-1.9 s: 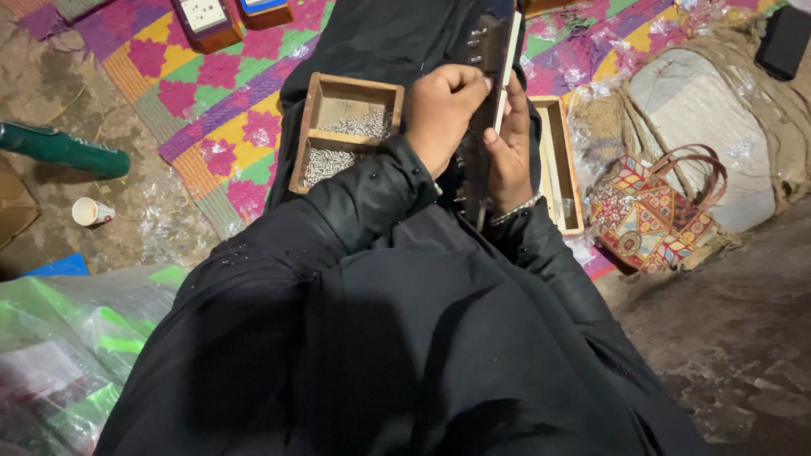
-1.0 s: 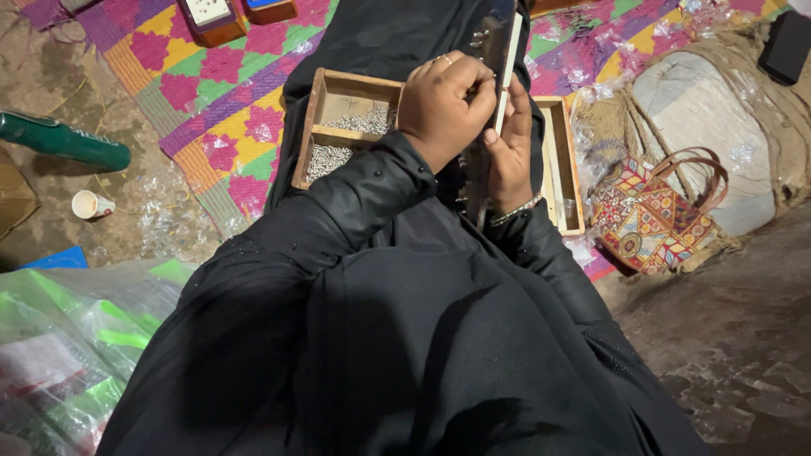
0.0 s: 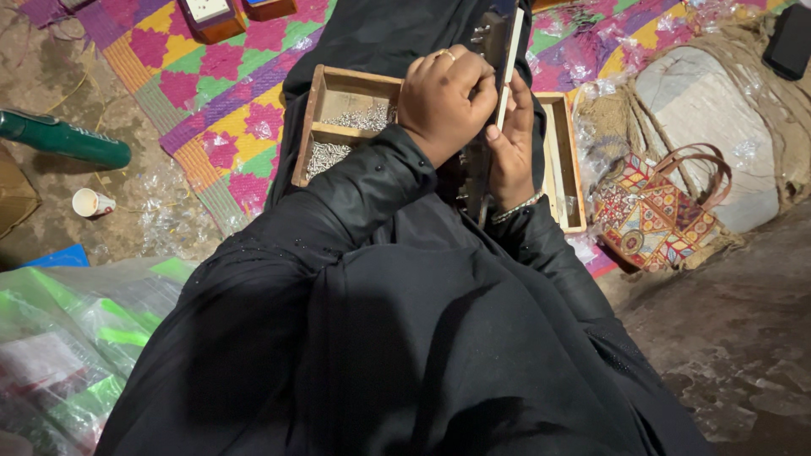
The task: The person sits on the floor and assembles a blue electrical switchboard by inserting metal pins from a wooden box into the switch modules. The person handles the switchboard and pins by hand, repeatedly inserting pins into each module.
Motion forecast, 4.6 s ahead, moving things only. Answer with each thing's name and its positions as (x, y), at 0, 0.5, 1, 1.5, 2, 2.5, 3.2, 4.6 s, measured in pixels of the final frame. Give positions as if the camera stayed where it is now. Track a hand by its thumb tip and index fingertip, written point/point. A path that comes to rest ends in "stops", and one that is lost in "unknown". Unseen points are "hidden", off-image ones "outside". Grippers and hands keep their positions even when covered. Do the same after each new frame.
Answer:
left hand: (489, 76)/(481, 78) (491, 74)/(482, 79) (483, 73)/(477, 74) (491, 73)/(485, 76) (494, 102)/(497, 73) (501, 72)/(498, 70) (496, 76)/(495, 68) (490, 77)/(498, 65)

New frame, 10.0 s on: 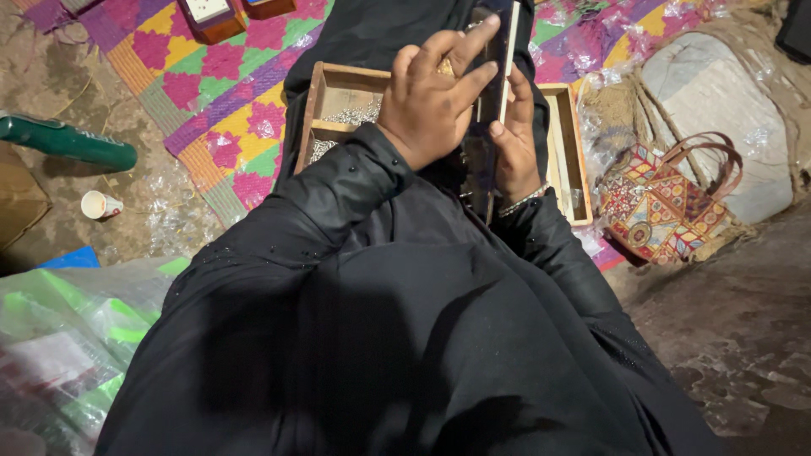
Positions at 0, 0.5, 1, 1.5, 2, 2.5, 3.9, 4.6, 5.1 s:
left hand: (465, 91)/(490, 68) (468, 95)/(493, 73) (392, 88)/(394, 76) (368, 113)/(365, 107) (382, 95)/(378, 98) (482, 86)/(481, 84) (482, 86)/(477, 85) (482, 93)/(480, 88) (476, 94)/(478, 88)
right hand: (495, 126)/(509, 64) (495, 126)/(511, 64) (485, 140)/(518, 76) (493, 131)/(519, 77) (493, 129)/(515, 79) (490, 131)/(511, 79) (484, 134)/(503, 84) stops

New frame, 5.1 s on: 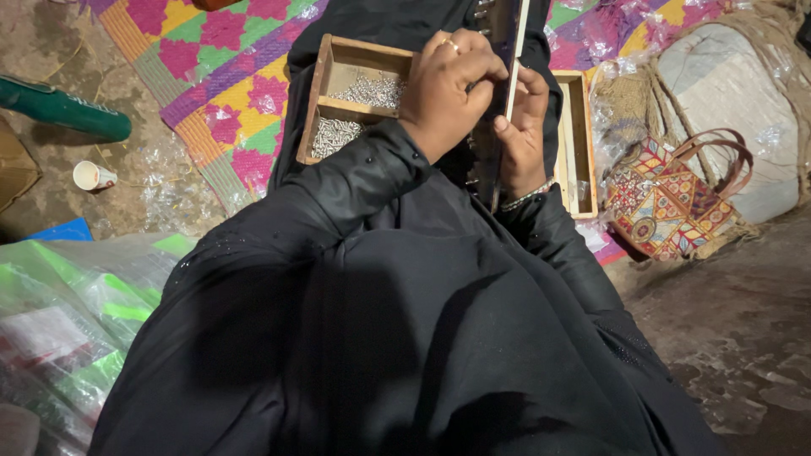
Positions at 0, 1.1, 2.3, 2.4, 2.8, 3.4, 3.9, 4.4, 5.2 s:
left hand: (490, 78)/(493, 72) (474, 87)/(496, 81) (411, 54)/(403, 44) (379, 77)/(372, 71) (389, 85)/(381, 84) (468, 78)/(464, 75) (492, 75)/(487, 70) stops

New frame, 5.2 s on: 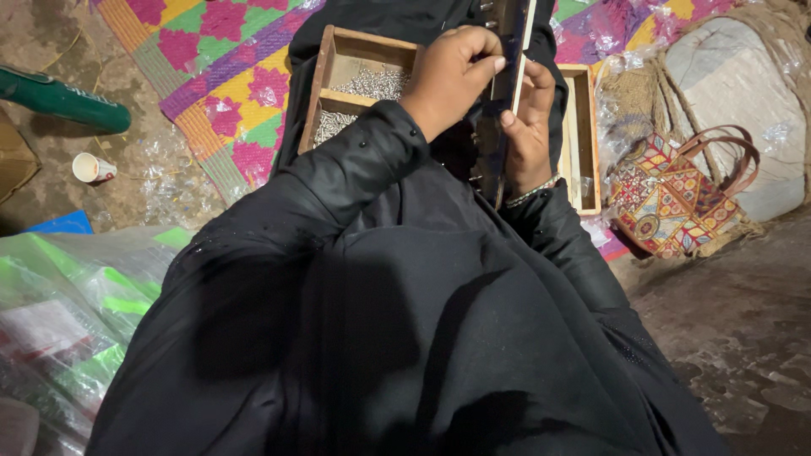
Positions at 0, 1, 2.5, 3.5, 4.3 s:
blue electrical switchboard: (507, 86) (505, 89) (508, 85) (507, 84) (487, 84)
left hand: (500, 60)/(493, 56) (501, 65)/(493, 63) (478, 81)/(495, 69) (492, 67)/(468, 35) (491, 60)/(477, 46)
right hand: (504, 114)/(528, 60) (500, 119)/(522, 61) (503, 116)/(528, 59) (500, 117)/(525, 62) (476, 154)/(497, 85)

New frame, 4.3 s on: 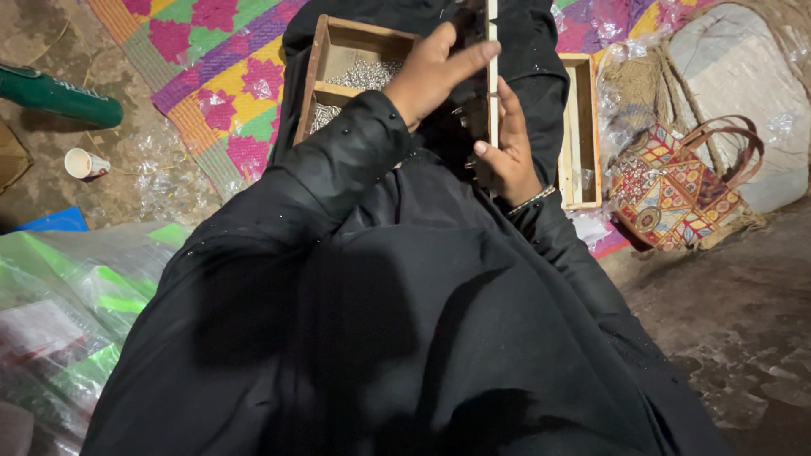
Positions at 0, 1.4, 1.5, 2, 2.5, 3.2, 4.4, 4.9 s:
left hand: (491, 51)/(476, 36) (374, 68)/(371, 66) (368, 64)/(367, 61) (476, 79)/(476, 77) (484, 78)/(485, 85) (480, 73)/(471, 83) (384, 50)/(377, 44) (383, 68)/(382, 65)
right hand: (475, 148)/(497, 77) (487, 144)/(508, 71) (487, 144)/(510, 71) (488, 140)/(507, 69) (487, 143)/(507, 71) (483, 141)/(506, 72) (494, 135)/(516, 66) (494, 136)/(513, 69)

